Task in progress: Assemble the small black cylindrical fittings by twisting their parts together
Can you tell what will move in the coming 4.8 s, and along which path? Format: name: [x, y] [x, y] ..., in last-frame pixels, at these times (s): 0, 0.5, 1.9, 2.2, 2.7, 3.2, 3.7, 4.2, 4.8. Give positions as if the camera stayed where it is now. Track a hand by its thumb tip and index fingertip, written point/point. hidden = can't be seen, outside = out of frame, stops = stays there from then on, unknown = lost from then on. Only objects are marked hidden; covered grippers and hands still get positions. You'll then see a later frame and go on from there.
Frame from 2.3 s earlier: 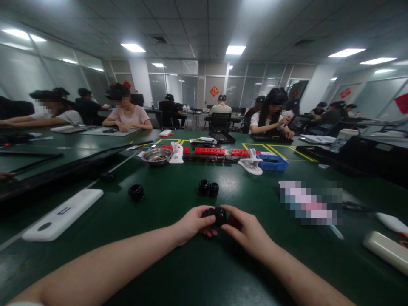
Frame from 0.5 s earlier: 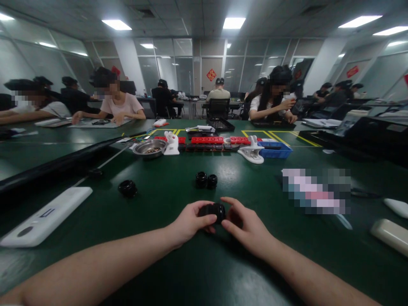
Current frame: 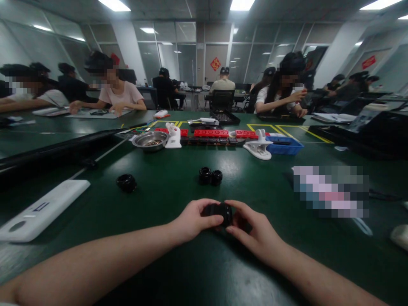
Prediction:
left hand: [225, 219]/[223, 206] [225, 223]/[223, 208] [227, 224]/[222, 207] [225, 223]/[223, 206] [226, 227]/[222, 209] [227, 232]/[227, 215] [226, 227]/[225, 209] stops
right hand: [229, 227]/[224, 203] [229, 228]/[222, 208] [228, 221]/[225, 214] [231, 217]/[228, 209] [231, 223]/[226, 204] [228, 233]/[224, 214] [232, 224]/[224, 210] stops

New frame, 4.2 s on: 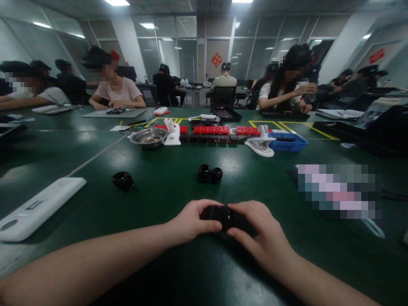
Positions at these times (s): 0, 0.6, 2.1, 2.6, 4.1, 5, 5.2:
right hand: [230, 226]/[227, 211] [231, 228]/[225, 211] [230, 227]/[229, 210] [230, 228]/[227, 206] [229, 232]/[227, 207] [229, 230]/[225, 202] [228, 226]/[225, 214]

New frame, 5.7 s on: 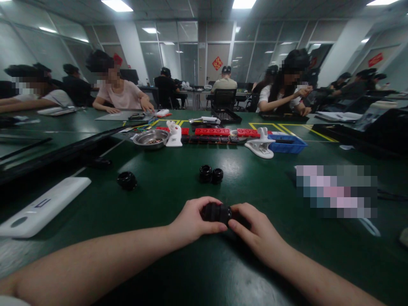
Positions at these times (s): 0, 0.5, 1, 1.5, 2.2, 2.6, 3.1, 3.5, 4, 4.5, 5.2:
left hand: [225, 229]/[222, 207] [227, 232]/[224, 205] [228, 242]/[226, 207] [224, 238]/[223, 212] stops
right hand: [229, 220]/[227, 215] [230, 216]/[228, 219] [226, 227]/[218, 210] [226, 231]/[221, 200] [218, 227]/[222, 199] [218, 231]/[222, 194] [217, 232]/[222, 193] [224, 230]/[219, 201] [222, 229]/[220, 195] [223, 230]/[220, 195] [216, 231]/[221, 196]

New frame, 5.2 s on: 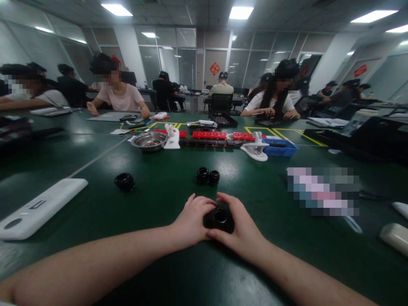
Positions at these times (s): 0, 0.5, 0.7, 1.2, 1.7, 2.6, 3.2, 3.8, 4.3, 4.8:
right hand: [212, 230]/[217, 196] [213, 230]/[216, 199] [220, 228]/[215, 199] [221, 227]/[215, 201] [220, 228]/[216, 199] [221, 225]/[217, 201] [221, 222]/[220, 197] [219, 224]/[219, 200] [218, 226]/[219, 196] [221, 227]/[217, 199]

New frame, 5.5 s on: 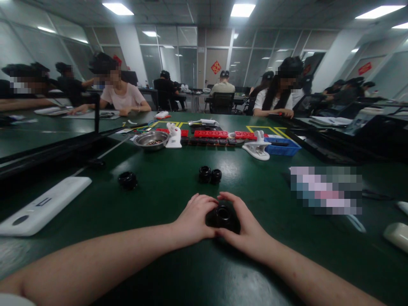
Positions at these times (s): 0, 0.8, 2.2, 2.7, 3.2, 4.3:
black cylindrical fitting: [221, 217] [222, 216] [222, 215] [222, 216] [222, 216] [203, 204]
left hand: [221, 235]/[221, 210] [219, 233]/[222, 212] [219, 229]/[223, 209] [217, 229]/[223, 211] [217, 230]/[223, 210] [208, 217]/[197, 208]
right hand: [222, 229]/[220, 196] [223, 225]/[221, 195] [227, 226]/[220, 196] [224, 225]/[220, 197] [224, 225]/[220, 195] [234, 219]/[232, 187]

